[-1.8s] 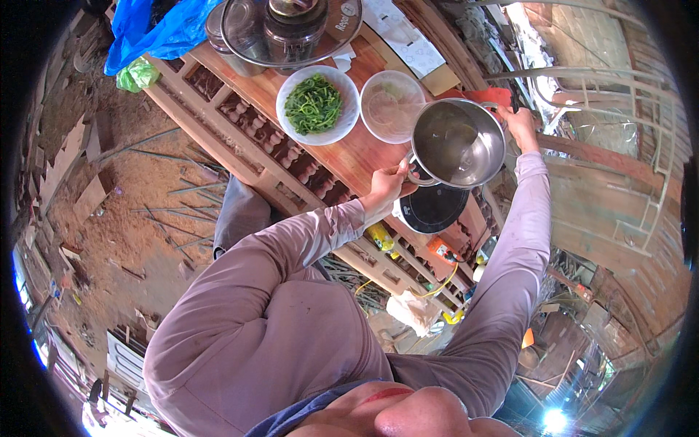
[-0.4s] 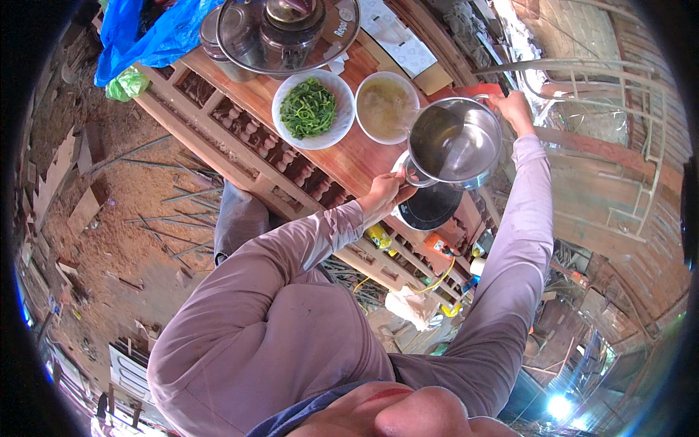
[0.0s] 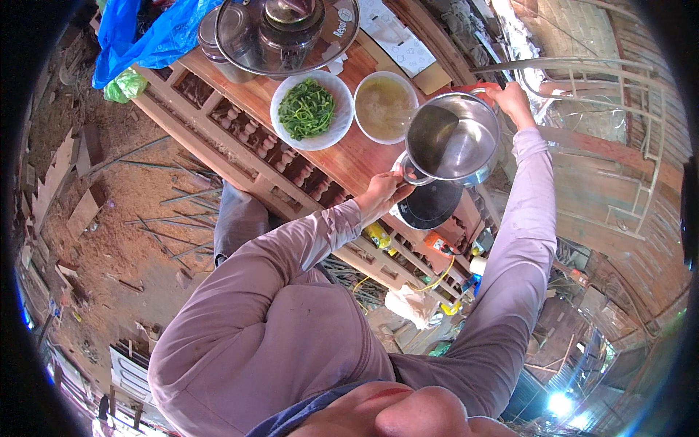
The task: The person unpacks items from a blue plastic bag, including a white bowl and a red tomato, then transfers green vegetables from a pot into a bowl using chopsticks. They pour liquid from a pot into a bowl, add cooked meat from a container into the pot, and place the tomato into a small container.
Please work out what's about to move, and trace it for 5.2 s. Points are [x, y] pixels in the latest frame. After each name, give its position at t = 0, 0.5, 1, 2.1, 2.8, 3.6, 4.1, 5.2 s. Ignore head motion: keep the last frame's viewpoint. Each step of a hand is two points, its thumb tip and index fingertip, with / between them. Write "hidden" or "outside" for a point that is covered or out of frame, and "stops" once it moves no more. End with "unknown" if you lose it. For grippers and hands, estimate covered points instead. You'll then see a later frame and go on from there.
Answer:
stainless steel pot: [453, 139] [452, 135] [454, 133] [450, 135] [433, 179] [391, 231] [389, 229] [443, 225]
pair of black chopsticks: [501, 80] [496, 72] [499, 69] hidden [508, 191] [453, 306] [389, 271] [460, 252]
left hand: [399, 169]/[410, 174] [400, 170]/[409, 173] [399, 167]/[408, 170] [386, 147]/[394, 156] [363, 156]/[378, 162] [320, 162]/[323, 184] [317, 163]/[321, 184] [400, 151]/[400, 169]
right hand: [486, 90]/[499, 94] [484, 83]/[496, 88] [488, 81]/[502, 85] [500, 103]/[508, 110] [495, 175]/[493, 185] [452, 284]/[451, 276] [379, 275]/[389, 269] [450, 261]/[459, 254]

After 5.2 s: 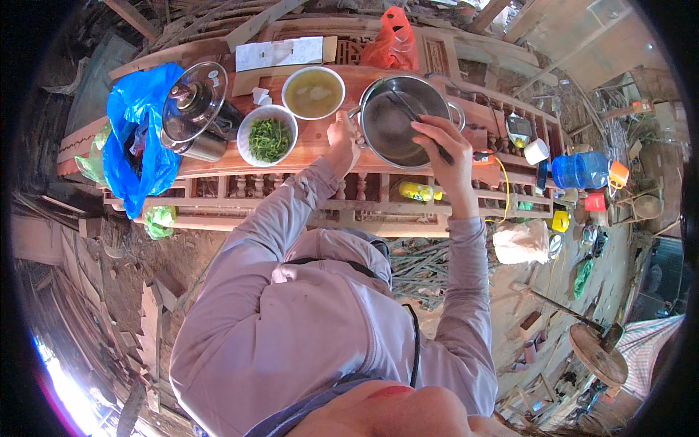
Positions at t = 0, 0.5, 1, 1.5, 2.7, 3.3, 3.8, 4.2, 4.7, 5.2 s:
stainless steel pot: [404, 122] [408, 116] [405, 107] stops
pair of black chopsticks: [417, 123] [470, 94] [459, 90] [422, 82] [262, 151] [261, 166] stops
red tomato: hidden hidden hidden hidden [135, 153] [135, 153] [133, 150] [132, 148] [141, 178] [189, 193]
left hand: [339, 108]/[350, 119] [348, 107]/[359, 116] [352, 107]/[364, 111] [340, 134]/[351, 141] [176, 215]/[167, 206] [138, 160]/[135, 156] [149, 144]/[147, 144] [133, 142]/[130, 141] [133, 180]/[147, 173] [183, 200]/[194, 191]
right hand: [422, 139]/[420, 126] [463, 94]/[466, 90] [444, 72]/[433, 72] [423, 66]/[420, 70] [273, 171]/[274, 165] [278, 176]/[281, 167] [298, 192]/[292, 168] [317, 247]/[330, 229] [324, 264]/[338, 261] [334, 262]/[339, 259]

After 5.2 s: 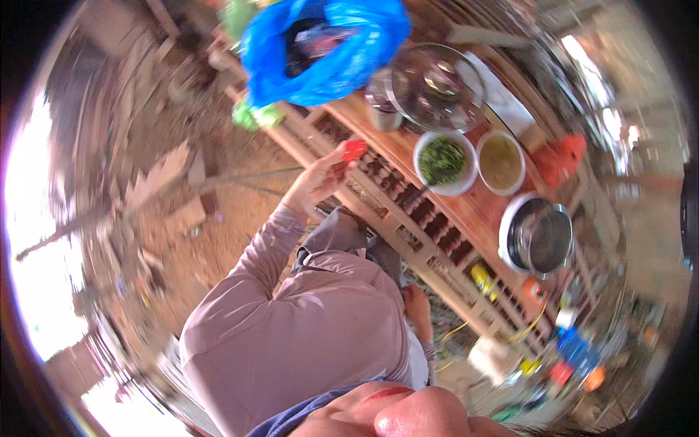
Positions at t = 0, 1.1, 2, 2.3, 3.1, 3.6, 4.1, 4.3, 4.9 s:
red tomato: [354, 150] [313, 77] [306, 80] [310, 73] [314, 69] [277, 76] [277, 91] [280, 94] [270, 90]
large blue plastic bag: [322, 46] [328, 44] [318, 45] [341, 62] [332, 52] [307, 40] [306, 37] [306, 39] [304, 29]
clear pinkish plastic bag: [323, 39] [316, 46] [300, 7] stops
white bowl: hidden hidden [314, 41] [314, 41] [320, 35] [330, 43] [332, 43] [324, 28] [319, 27]
black plastic bag: [300, 52] [300, 52] [300, 52] [311, 70] [286, 31] [270, 33] stops
left hand: [340, 147]/[353, 146] [319, 83]/[318, 77] [309, 84]/[314, 84] [312, 76]/[318, 77] [318, 75]/[315, 70] [277, 85]/[285, 80] [273, 102]/[284, 93] [276, 106]/[288, 96] [263, 99]/[282, 89]
right hand: [401, 289]/[404, 288] [342, 50]/[350, 45] [342, 37]/[346, 34] [398, 72]/[403, 74] [330, 70]/[324, 64] [340, 82]/[330, 73] [336, 84]/[334, 85] [343, 62]/[341, 61] [340, 56]/[339, 55]

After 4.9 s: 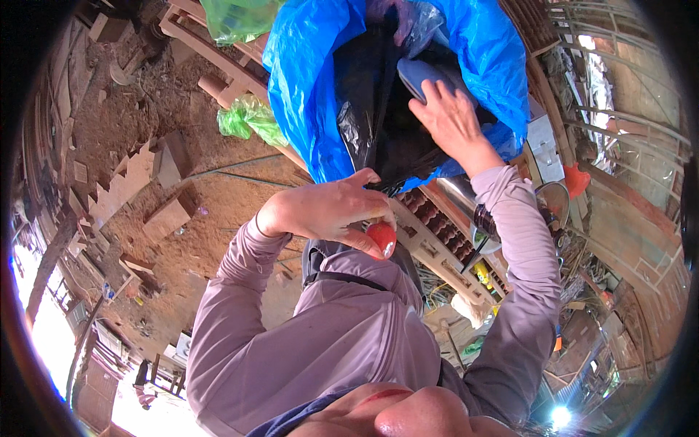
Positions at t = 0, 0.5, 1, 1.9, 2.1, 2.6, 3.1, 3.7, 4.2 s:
red tomato: [380, 238] [348, 210] [357, 201] [367, 172] [345, 101] [423, 86] [421, 103] hidden hidden
large blue plastic bag: [395, 87] [395, 87] [395, 87] [395, 87] [395, 87] [395, 87] [400, 61] stops
clear pinkish plastic bag: [411, 23] [411, 23] [411, 23] [411, 23] [411, 23] [411, 23] [411, 23] [387, 14] [374, 1]
white bowl: [428, 81] [417, 92] [419, 94] [409, 100] stops
black plastic bag: [374, 118] [367, 124] [362, 119] [369, 118] [361, 137] [367, 82] stops
left hand: [374, 256]/[390, 224] [340, 232]/[358, 195] [352, 221]/[365, 185] [360, 189]/[369, 149] [347, 113]/[343, 86] [415, 80]/[407, 76] [323, 22]/outside [337, 36]/[344, 17] outside
right hand: [427, 111]/[423, 106] [376, 102]/[374, 98] [379, 100]/[372, 91] [348, 67]/[351, 48] [343, 106]/[338, 91] [408, 99]/[420, 80] [420, 105]/[430, 98] [407, 18]/[407, 4] [381, 9]/[387, 2]

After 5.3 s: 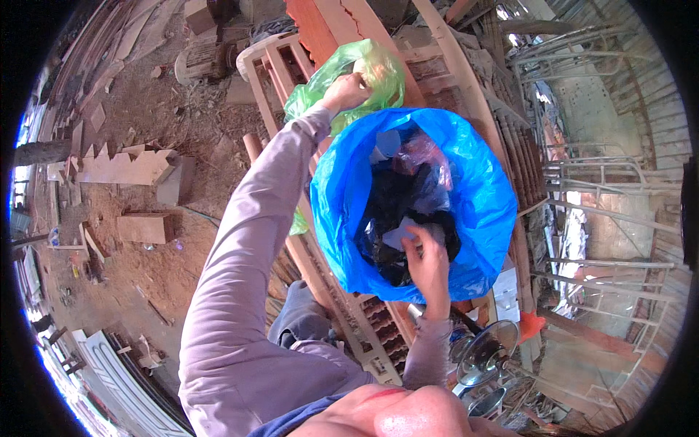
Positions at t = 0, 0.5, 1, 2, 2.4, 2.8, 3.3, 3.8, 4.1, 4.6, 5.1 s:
large green plastic bag: [352, 83] [345, 84] [343, 88] [343, 134] stops
rectangular metal food container: hidden hidden hidden [401, 339] [397, 404] [398, 425] [390, 431] [409, 414] [406, 398] [430, 386] [451, 414]
clear container lid with orange valve: hidden hidden hidden [400, 334] [398, 405] [401, 430] outside outside [438, 406] [451, 385] [451, 385]
left hand: [361, 90]/[356, 84] [340, 92]/[327, 93] [327, 74]/[310, 69] [350, 313]/[373, 265] [420, 373]/[417, 380] [408, 408]/[407, 409] [404, 424]/[404, 422] [417, 408]/[424, 410] [415, 394]/[423, 392] [426, 382]/[434, 379] [442, 399]/[443, 394]
right hand: [406, 238]/[410, 229] [405, 254]/[407, 246] [393, 252]/[397, 243] [421, 371]/[464, 333] [420, 420]/[444, 405] [415, 432]/[437, 428] outside outside [422, 411]/[424, 413] [434, 399]/[437, 388] [453, 432]/[449, 421]

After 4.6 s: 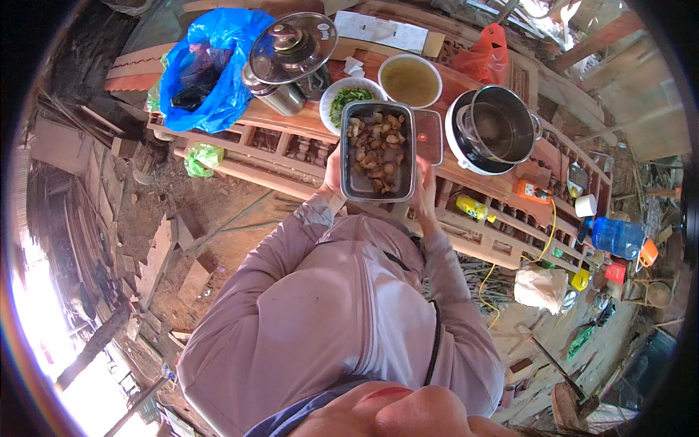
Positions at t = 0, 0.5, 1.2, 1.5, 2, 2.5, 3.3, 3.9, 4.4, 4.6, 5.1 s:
stainless steel pot: [500, 126] [500, 126] [500, 126] [500, 126] [500, 126] [500, 126] [500, 126] [500, 126] [499, 125] [498, 124] [490, 110]
rectangular metal food container: [378, 152] [453, 164] [512, 109] [515, 114] [511, 115] [516, 127] [525, 152] [548, 179] [537, 212] [527, 209] [525, 183]
left hand: [343, 143]/[359, 137] [396, 147]/[416, 152] [374, 176]/[386, 178] [380, 184]/[385, 184] [387, 197]/[384, 188] [421, 179]/[421, 169] [421, 169]/[423, 164] [415, 168]/[418, 164] [446, 115]/[449, 118] [455, 104]/[458, 107] [439, 90]/[442, 92]
right hand: [417, 168]/[416, 157] [491, 189]/[476, 182] [508, 127]/[516, 110] [517, 136]/[522, 115] [509, 137]/[514, 115] [529, 135]/[536, 120] [544, 144]/[548, 131] [579, 186]/[574, 182] [549, 246]/[541, 231] [538, 243]/[532, 232] [534, 213]/[526, 205]

